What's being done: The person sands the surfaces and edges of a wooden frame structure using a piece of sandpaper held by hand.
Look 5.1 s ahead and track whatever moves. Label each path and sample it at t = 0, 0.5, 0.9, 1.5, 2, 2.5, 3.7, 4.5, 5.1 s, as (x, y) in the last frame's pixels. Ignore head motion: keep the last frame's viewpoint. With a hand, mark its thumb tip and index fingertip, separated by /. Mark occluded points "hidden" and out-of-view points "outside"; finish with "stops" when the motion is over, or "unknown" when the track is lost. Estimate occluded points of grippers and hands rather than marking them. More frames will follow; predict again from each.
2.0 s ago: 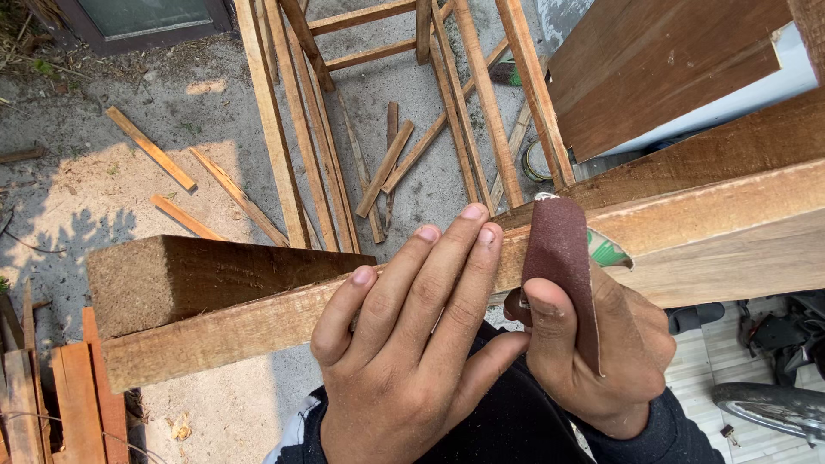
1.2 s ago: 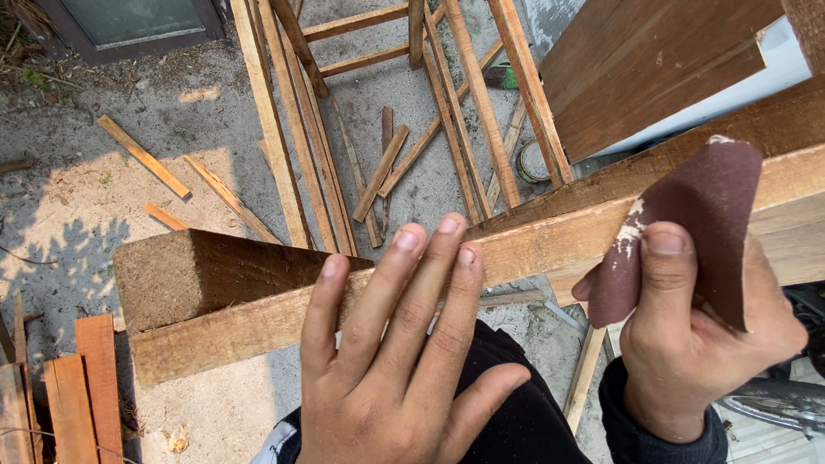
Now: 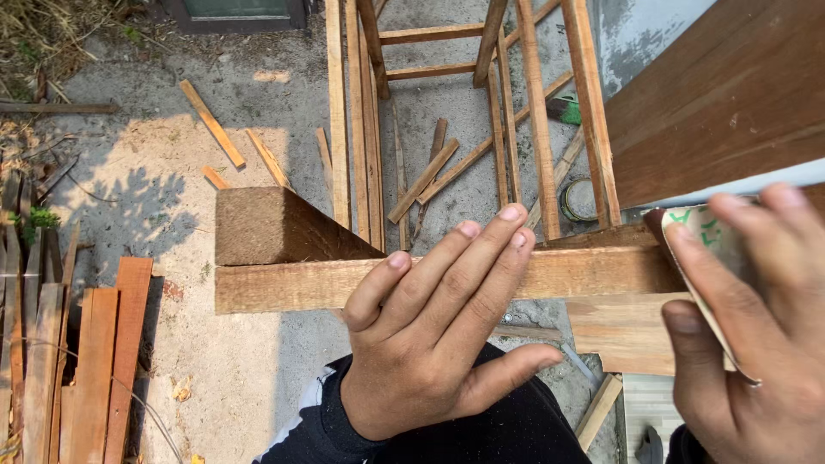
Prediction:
maroon sandpaper with green-printed backing: (703, 251) (643, 271) (642, 270) (587, 273) (498, 275) (476, 297) (611, 280) (498, 333) (544, 371)
left hand: (564, 358)/(521, 243) (513, 392)/(479, 253) (453, 332)/(415, 250) (449, 337)/(403, 248) (414, 352)/(408, 250) (364, 344)/(395, 250) (351, 342)/(449, 262) (348, 345)/(437, 277) (383, 385)/(445, 321)
right hand: (610, 297)/(631, 238) (591, 308)/(595, 235) (597, 312)/(601, 240) (537, 328)/(546, 251) (474, 316)/(452, 259) (457, 344)/(422, 283) (553, 319)/(568, 255) (440, 361)/(477, 323) (497, 365)/(539, 348)

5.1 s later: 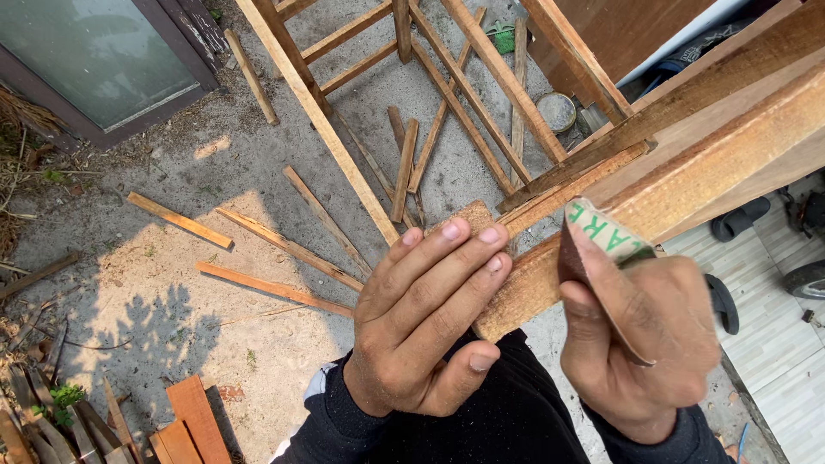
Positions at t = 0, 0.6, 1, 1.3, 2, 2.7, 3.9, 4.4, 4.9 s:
maroon sandpaper with green-printed backing: (599, 251) (606, 277) (546, 250) (624, 201) (620, 194) (668, 88) (606, 80) (583, 162) (654, 181)
left hand: (488, 347)/(499, 263) (550, 365)/(496, 247) (525, 338)/(463, 236) (521, 335)/(494, 276) (526, 332)/(489, 262) (530, 269)/(478, 213) (475, 308)/(410, 277) (520, 253)/(480, 198) (537, 254)/(485, 186)
right hand: (558, 274)/(583, 237) (586, 342)/(555, 298) (561, 299)/(496, 290) (603, 257)/(582, 213) (578, 286)/(523, 209) (617, 154)/(568, 102) (616, 107)/(600, 24) (602, 197)/(558, 132) (596, 218)/(567, 146)

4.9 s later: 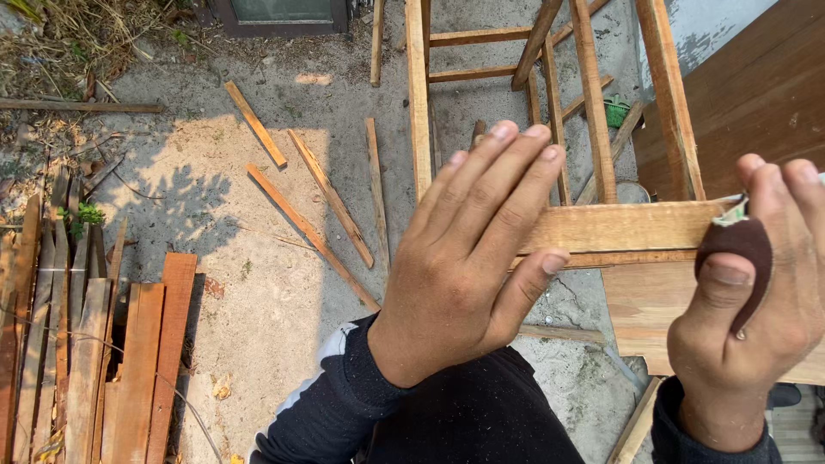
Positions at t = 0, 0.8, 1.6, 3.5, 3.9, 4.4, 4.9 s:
maroon sandpaper with green-printed backing: (737, 247) (627, 237) (713, 445) hidden outside (552, 363) (539, 338)
left hand: (566, 251)/(558, 156) (476, 278)/(567, 178) (584, 427)/(632, 391) outside outside (532, 295)/(558, 294) (526, 308)/(557, 304)
right hand: (649, 249)/(666, 172) (526, 290)/(540, 221) (586, 458)/(599, 408) outside outside (537, 327)/(555, 335) (534, 333)/(547, 337)

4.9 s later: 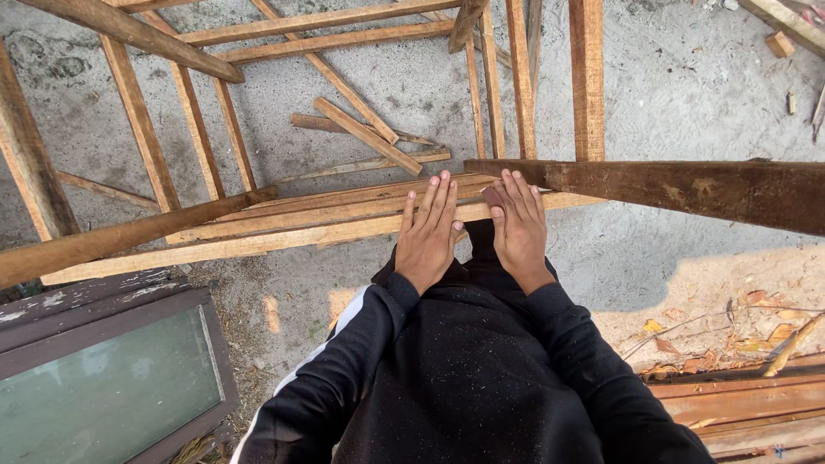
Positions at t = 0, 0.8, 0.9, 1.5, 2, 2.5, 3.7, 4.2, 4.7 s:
maroon sandpaper with green-printed backing: (495, 196) (503, 205) (507, 198) (479, 200) (458, 197) (456, 198) (472, 207) (490, 204) (508, 201)
left hand: (463, 224)/(454, 183) (462, 227)/(452, 190) (461, 226)/(451, 189) (435, 223)/(434, 188) (425, 224)/(427, 193) (410, 216)/(407, 189) (414, 213)/(413, 176) (417, 211)/(415, 177) (421, 209)/(415, 173)
right hand: (490, 207)/(492, 181) (478, 210)/(480, 190) (476, 209)/(479, 187) (463, 201)/(470, 190) (437, 212)/(443, 185) (435, 210)/(456, 175) (424, 212)/(430, 186) (454, 207)/(459, 184) (456, 204)/(459, 179)

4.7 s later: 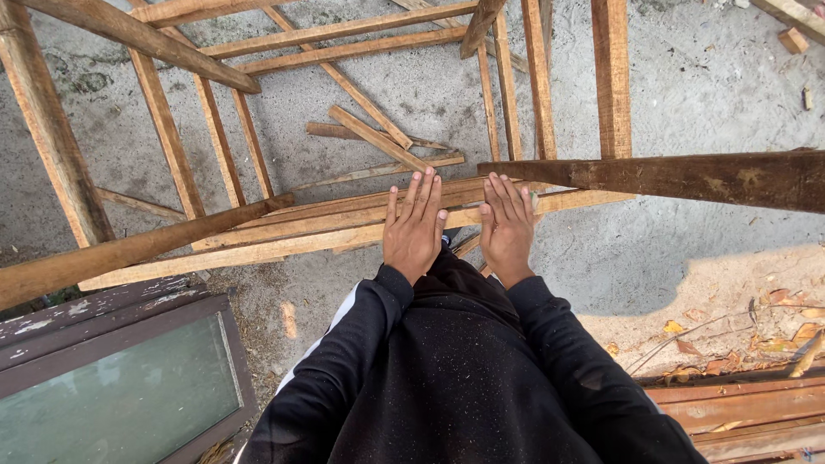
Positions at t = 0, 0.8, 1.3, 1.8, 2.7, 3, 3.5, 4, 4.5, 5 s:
maroon sandpaper with green-printed backing: (531, 201) (520, 205) (548, 193) (576, 182) (563, 183) (558, 192) (551, 195) (530, 194) (538, 180) (537, 196)
left hand: (443, 211)/(437, 176) (440, 213)/(430, 179) (461, 214)/(453, 179) (472, 204)/(465, 171) (475, 203)/(470, 174) (470, 204)/(465, 176) (472, 208)/(470, 184) stops
right hand: (479, 205)/(481, 181) (471, 216)/(472, 192) (485, 215)/(483, 191) (534, 194)/(532, 171) (530, 196)/(540, 176) (528, 192)/(535, 172) (530, 193)/(535, 177) (489, 222)/(488, 196) (517, 198)/(517, 183) (509, 208)/(514, 187)

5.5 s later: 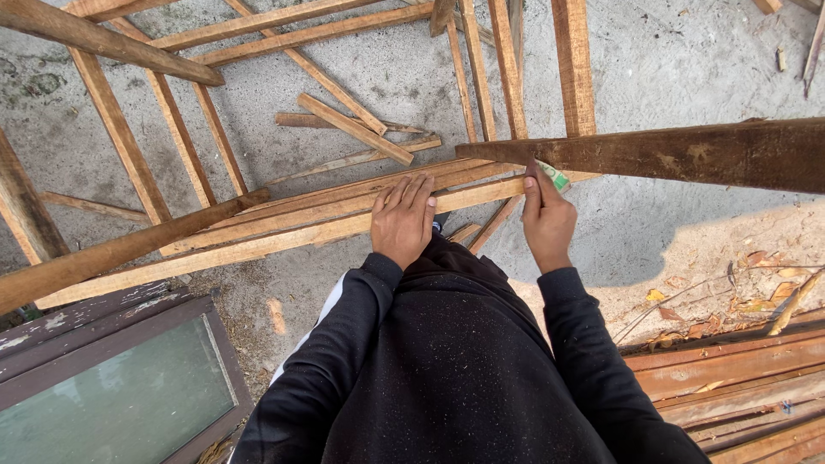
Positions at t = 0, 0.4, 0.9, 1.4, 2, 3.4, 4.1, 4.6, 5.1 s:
maroon sandpaper with green-printed backing: (548, 175) (544, 172) (550, 182) (539, 175) (550, 166) (578, 169) (547, 185) (552, 185) (570, 163)
left hand: (433, 198)/(430, 179) (450, 201)/(447, 173) (481, 185)/(477, 162) (489, 182)/(481, 165) (486, 180)/(477, 173) (511, 187)/(503, 159) (558, 186)/(552, 152) (557, 184)/(548, 153) (518, 187)/(511, 159)
right hand: (529, 182)/(532, 168) (547, 186)/(552, 179) (566, 201)/(553, 187) (526, 191)/(523, 176) (534, 183)/(529, 167) (594, 180)/(581, 170) (588, 193)/(562, 183) (585, 190)/(566, 177) (568, 180)/(565, 164)

